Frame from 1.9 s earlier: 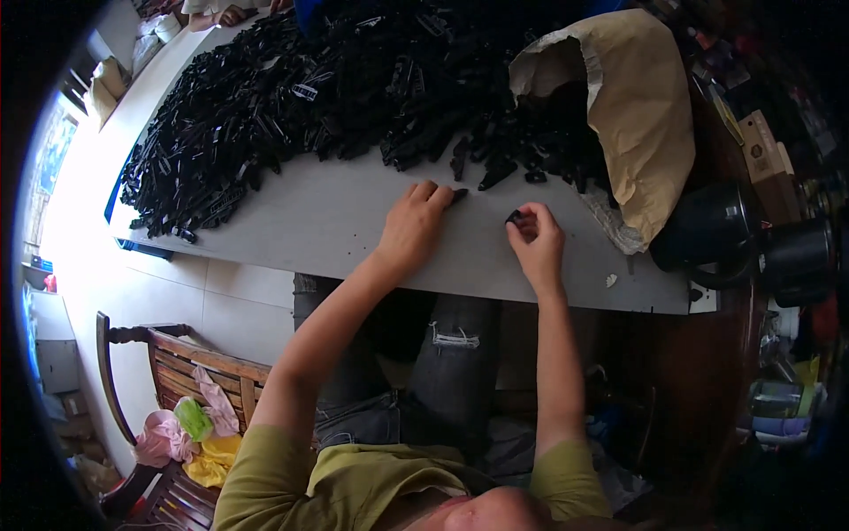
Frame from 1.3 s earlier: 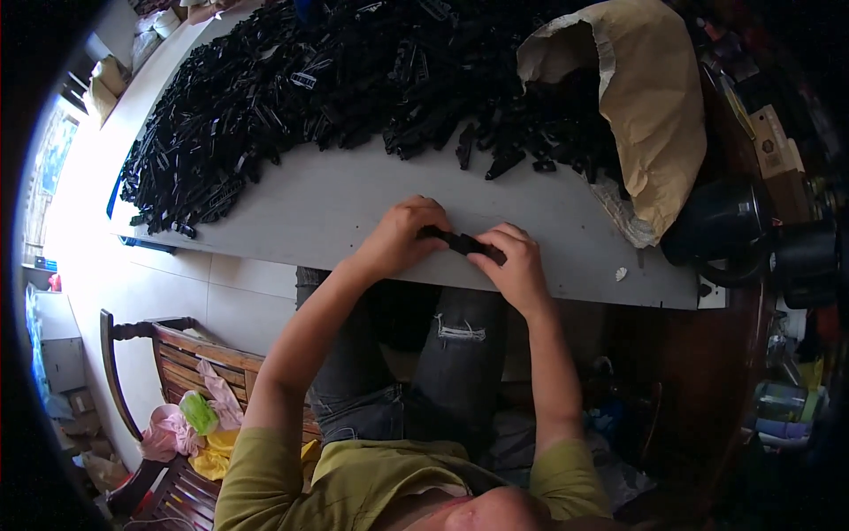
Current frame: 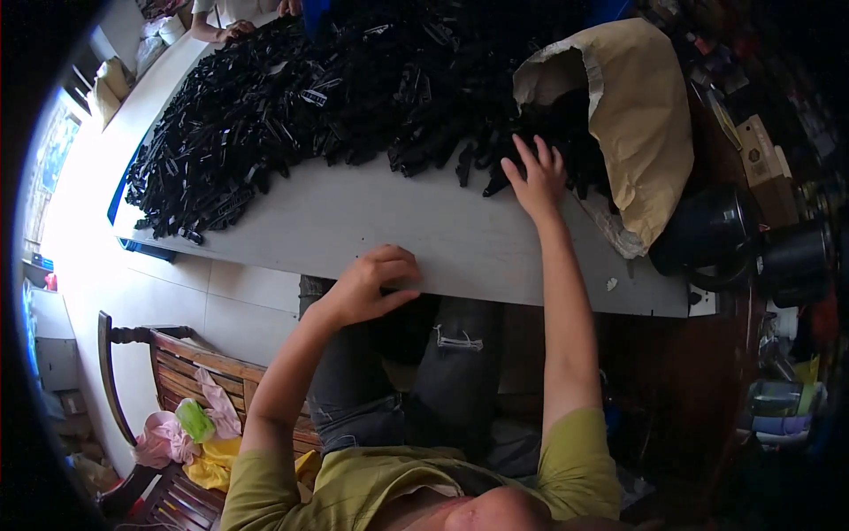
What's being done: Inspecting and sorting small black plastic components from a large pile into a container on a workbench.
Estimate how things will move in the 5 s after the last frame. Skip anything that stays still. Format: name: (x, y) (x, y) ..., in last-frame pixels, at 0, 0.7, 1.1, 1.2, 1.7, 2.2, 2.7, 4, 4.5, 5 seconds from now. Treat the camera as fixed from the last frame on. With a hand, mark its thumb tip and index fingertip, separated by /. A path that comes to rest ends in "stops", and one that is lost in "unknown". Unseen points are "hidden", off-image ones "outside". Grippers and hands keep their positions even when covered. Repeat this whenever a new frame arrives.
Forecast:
long black plastic piece: (497, 183) (497, 183) (440, 242) (442, 245) (428, 255) hidden hidden hidden hidden hidden
small black plastic clip: hidden (478, 215) (484, 219) (472, 226) (468, 259) hidden hidden hidden hidden hidden
long black plastic piece: hidden (441, 198) (441, 198) (441, 198) (441, 198) (439, 194) (420, 227) hidden hidden hidden
small black plastic clip: hidden hidden hidden hidden hidden (456, 212) (476, 241) hidden hidden hidden
long black plastic piece: hidden hidden hidden hidden hidden hidden hidden (451, 167) (400, 236) (417, 253)
small black plastic clip: hidden hidden hidden hidden hidden hidden hidden (508, 179) (509, 186) (459, 257)
left hand: (410, 294)/(418, 277) (403, 249)/(403, 237) (426, 258)/(428, 241) (427, 265)/(429, 249) (425, 266)/(428, 248) (441, 207)/(433, 185) (413, 235)/(415, 219) (433, 186)/(442, 167) (407, 239)/(404, 219) (407, 262)/(414, 244)
right hand: (503, 165)/(516, 140) (501, 206)/(501, 189) (470, 230)/(474, 209) (465, 236)/(470, 208) (452, 263)/(455, 248) (448, 215)/(460, 206) (469, 245)/(474, 227) (504, 191)/(514, 172) (504, 190)/(514, 181) (447, 265)/(452, 244)

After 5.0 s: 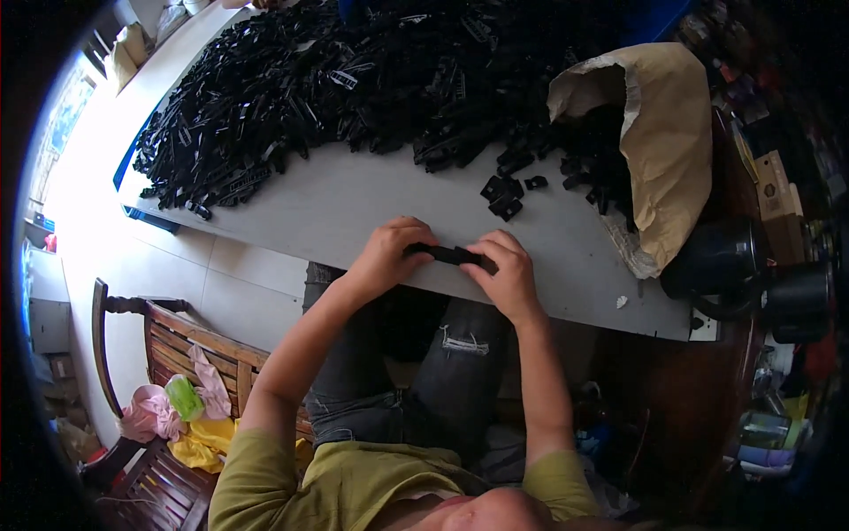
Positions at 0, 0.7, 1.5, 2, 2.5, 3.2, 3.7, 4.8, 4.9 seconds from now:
long black plastic piece: hidden (441, 164) (442, 239) (438, 246) (442, 268) (442, 268) hidden hidden hidden
small black plastic clip: hidden (509, 209) (509, 233) (467, 254) hidden hidden hidden hidden hidden
long black plastic piece: hidden hidden (443, 168) (443, 168) (445, 172) (431, 234) hidden hidden hidden
small black plastic clip: hidden hidden (484, 200) (484, 200) (486, 222) (471, 245) hidden hidden hidden
small black plastic clip: hidden hidden hidden hidden hidden (511, 223) (508, 223) (475, 246) (461, 248)
left hand: (424, 259)/(434, 242) (444, 185)/(446, 161) (432, 246)/(437, 229) (438, 256)/(444, 238) (439, 188)/(443, 170) (428, 244)/(438, 228) (442, 223)/(447, 203) (426, 254)/(433, 239) (425, 254)/(432, 237)
right hand: (464, 267)/(472, 247) (508, 216)/(515, 198) (494, 235)/(496, 213) (458, 252)/(461, 231) (488, 225)/(492, 209) (459, 251)/(464, 232) (499, 228)/(516, 214) (462, 259)/(462, 237) (449, 253)/(453, 234)

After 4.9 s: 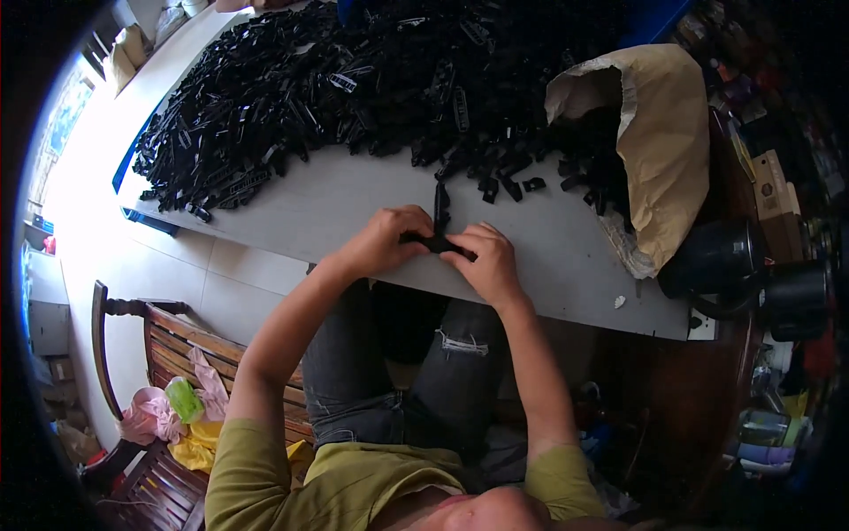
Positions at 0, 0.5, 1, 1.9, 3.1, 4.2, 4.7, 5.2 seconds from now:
long black plastic piece: (424, 242) (432, 265) stops
long black plastic piece: (440, 207) (442, 221) (434, 233) (448, 255) stops
small black plastic clip: hidden (499, 204) (484, 242) hidden hidden hidden hidden hidden
long black plastic piece: hidden hidden hidden (477, 203) (449, 243) stops
small black plastic clip: hidden hidden (521, 190) (537, 214) hidden hidden hidden hidden
long black plastic piece: hidden hidden hidden hidden hidden (443, 219) (452, 219) (466, 221)
small black plastic clip: hidden hidden hidden (546, 190) (549, 194) (485, 224) (491, 226) hidden
left hand: (425, 256)/(432, 238) (431, 229)/(441, 216) (430, 241)/(438, 227) (462, 209)/(465, 195) (447, 182)/(439, 171) (438, 229)/(440, 211) (444, 230)/(446, 213) (458, 229)/(458, 213)
right hand: (449, 254)/(452, 236) (488, 209)/(499, 191) (470, 247)/(472, 228) (540, 213)/(539, 199) (541, 195)/(553, 182) (471, 231)/(475, 211) (478, 236)/(484, 219) (534, 208)/(539, 205)

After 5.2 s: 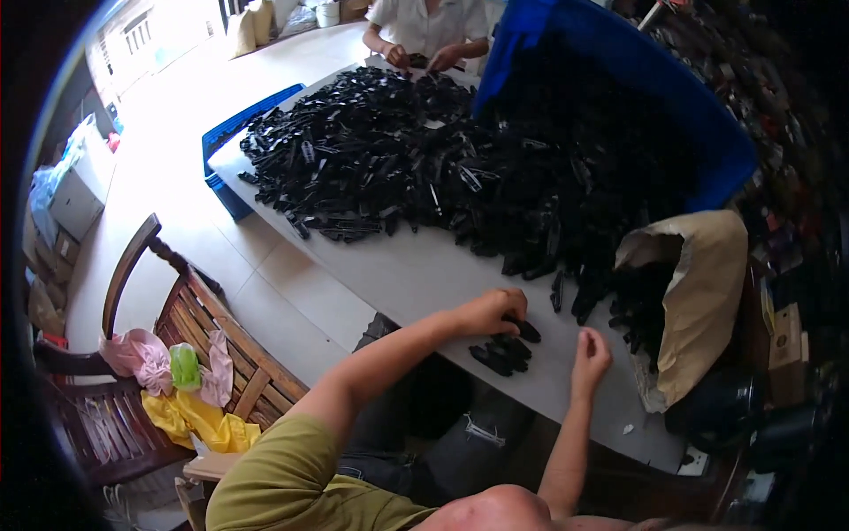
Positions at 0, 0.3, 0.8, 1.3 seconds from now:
long black plastic piece: (558, 291) (558, 291) (558, 291) (558, 327)
small black plastic clip: hidden (616, 307) (601, 323) (599, 324)
left hand: (513, 332)/(517, 319) (511, 339)/(526, 316) (479, 388)/(510, 370) (542, 329)/(551, 322)
right hand: (578, 331)/(582, 330) (608, 307)/(625, 304) (596, 321)/(609, 317) (590, 319)/(595, 319)

